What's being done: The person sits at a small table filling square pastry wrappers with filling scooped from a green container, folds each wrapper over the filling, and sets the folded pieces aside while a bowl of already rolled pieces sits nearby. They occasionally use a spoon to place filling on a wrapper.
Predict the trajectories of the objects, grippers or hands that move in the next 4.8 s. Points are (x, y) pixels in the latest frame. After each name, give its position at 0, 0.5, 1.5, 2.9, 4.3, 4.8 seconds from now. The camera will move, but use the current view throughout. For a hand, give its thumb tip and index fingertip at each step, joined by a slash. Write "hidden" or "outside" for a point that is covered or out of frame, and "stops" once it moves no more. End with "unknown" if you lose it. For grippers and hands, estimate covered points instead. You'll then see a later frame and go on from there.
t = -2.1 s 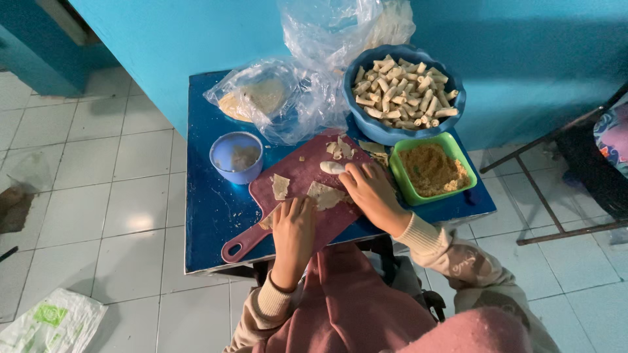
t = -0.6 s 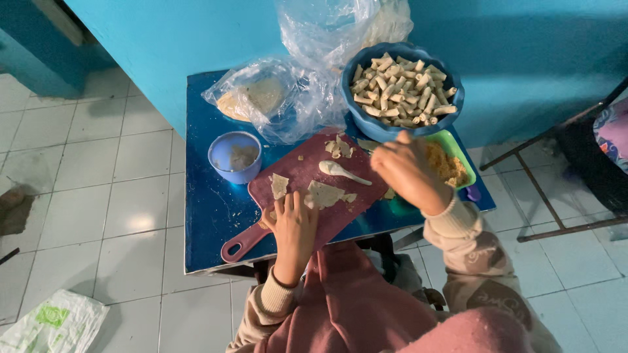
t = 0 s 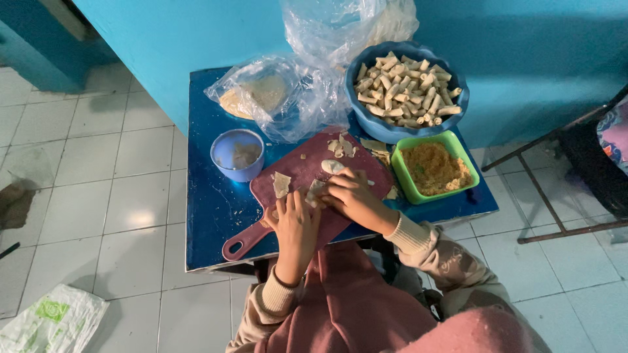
left hand: (316, 207)/(304, 192) (317, 206)/(302, 192) (314, 206)/(311, 197) (314, 192)/(309, 183) (309, 192)/(305, 180) (306, 196)/(307, 184)
right hand: (325, 201)/(321, 194) (334, 191)/(330, 184) (330, 195)/(326, 189) (321, 192)/(322, 184) (329, 184)/(319, 173) (329, 205)/(319, 184)

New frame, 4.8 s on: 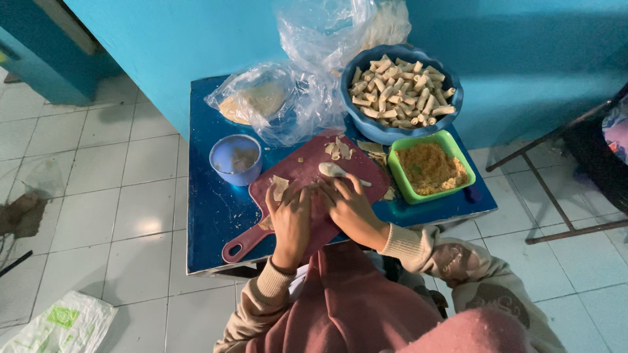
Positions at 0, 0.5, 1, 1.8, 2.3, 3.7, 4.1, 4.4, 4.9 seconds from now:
white plastic spoon: (339, 173) (339, 173) (339, 173) (336, 171) (335, 170) (330, 196) (333, 184) (331, 194) (332, 187)
small pastry wrapper: (314, 186) (309, 182) (308, 183) (326, 173) hidden hidden hidden hidden hidden
small pastry wrapper: (266, 224) (279, 222) (292, 221) (311, 214) (333, 205) (329, 210) stops
left hand: (306, 199)/(308, 187) (302, 195)/(300, 175) (282, 212)/(282, 200) (305, 204)/(297, 200) (323, 206)/(311, 195) (317, 213)/(307, 203) (318, 213)/(306, 205) (318, 213)/(305, 207) (317, 214)/(303, 210)
right hand: (330, 207)/(319, 187) (323, 188)/(312, 174) (320, 187)/(311, 177) (336, 173)/(324, 162) (346, 176)/(342, 156) (340, 206)/(333, 197) (346, 199)/(328, 188) (342, 209)/(337, 202) (339, 201)/(339, 196)

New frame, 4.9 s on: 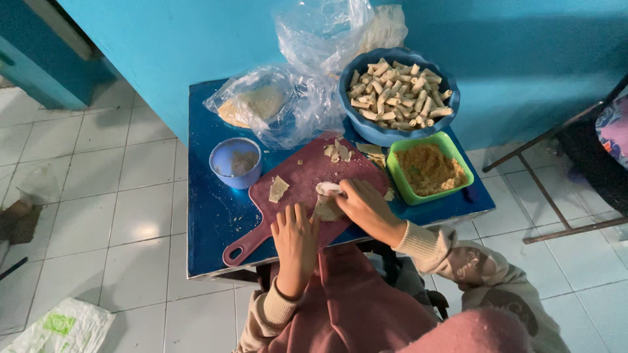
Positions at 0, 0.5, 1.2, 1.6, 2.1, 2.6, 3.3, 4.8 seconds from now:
white plastic spoon: (331, 189) (334, 173) (341, 176) stops
left hand: (317, 216)/(303, 212) (316, 217)/(309, 215) (310, 215)/(311, 209) (309, 218)/(311, 210) (311, 221)/(311, 211) (314, 222)/(308, 207) (317, 220)/(307, 208) (320, 220)/(320, 208)
right hand: (338, 203)/(338, 198) (350, 189)/(345, 182) (411, 178)/(416, 179) (415, 174)/(415, 175) (386, 170)/(393, 173) (319, 218)/(318, 209) (327, 218)/(325, 209) (331, 220)/(330, 208)

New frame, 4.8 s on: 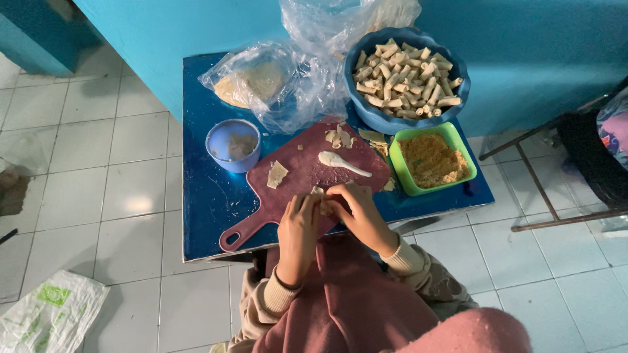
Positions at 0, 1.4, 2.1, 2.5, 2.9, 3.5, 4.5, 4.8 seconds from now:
small pastry wrapper: (320, 197) (318, 193) (319, 194) (318, 195) (316, 192) (318, 190) (308, 186) (310, 188)
left hand: (317, 206)/(318, 194) (311, 206)/(311, 200) (315, 201)/(308, 199) (319, 207)/(313, 192) (313, 203)/(309, 195) (312, 204)/(313, 193) (298, 199)/(297, 183) (302, 198)/(300, 183)
right hand: (328, 206)/(328, 195) (326, 213)/(325, 199) (329, 200)/(327, 191) (330, 208)/(323, 194) (333, 201)/(324, 188) (332, 205)/(326, 192) (322, 190)/(317, 183) (323, 193)/(315, 184)

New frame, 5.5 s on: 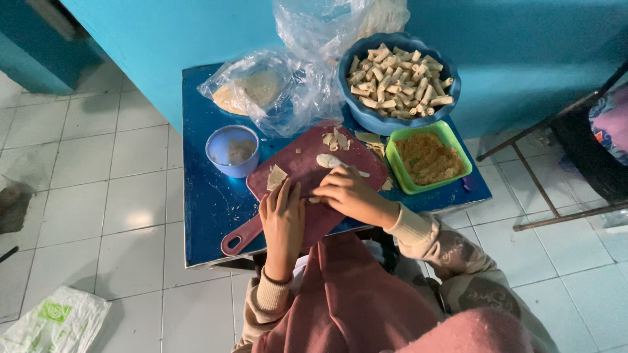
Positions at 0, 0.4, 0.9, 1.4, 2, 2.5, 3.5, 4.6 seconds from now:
small pastry wrapper: (315, 199) (322, 181) hidden hidden hidden hidden hidden hidden
bunch of wrapper scraps: (337, 140) (337, 140) (337, 140) (337, 140) (329, 141) (362, 127) hidden hidden
left hand: (302, 201)/(296, 183) (303, 200)/(296, 182) (283, 190)/(282, 175) (309, 158)/(314, 149) (315, 155)/(322, 134) (296, 177)/(299, 164) (323, 169)/(317, 156) (316, 162)/(295, 131)
right hand: (325, 198)/(316, 189) (334, 182)/(321, 163) (380, 145)/(373, 125) (380, 179)/(376, 170) (336, 158)/(326, 142) (342, 148)/(343, 146) (259, 103)/(235, 80) (229, 68)/(221, 59)

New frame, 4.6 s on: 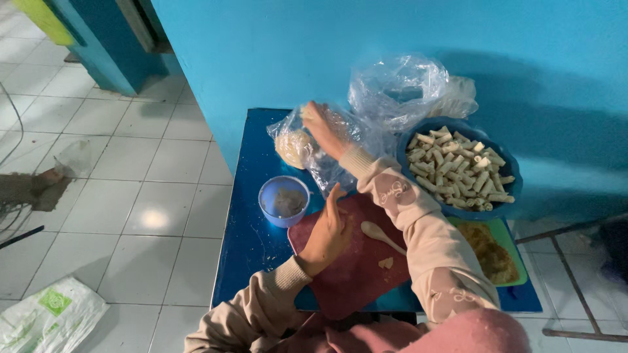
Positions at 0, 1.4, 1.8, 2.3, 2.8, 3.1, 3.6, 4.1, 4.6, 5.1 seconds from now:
stack of pastry wrappers: (296, 144) (357, 178) (361, 236) (340, 258) (336, 258) (337, 254) (344, 264) (344, 262) (341, 246) (337, 245)
left hand: (350, 219)/(337, 185) (335, 201)/(330, 173) (344, 238)/(351, 223) (335, 250)/(323, 222) (314, 243)/(308, 236) (301, 237)/(299, 230) (336, 252)/(339, 245) (335, 250)/(336, 231) (322, 247)/(315, 233) (313, 249)/(309, 238)
right hand: (289, 115)/(284, 106) (370, 161)/(358, 164) (375, 230)/(362, 222) (357, 252)/(344, 236) (342, 256)/(337, 246) (353, 251)/(342, 236) (353, 256)/(342, 239) (356, 253)/(345, 239) (365, 262)/(348, 238) (361, 247)/(353, 224)

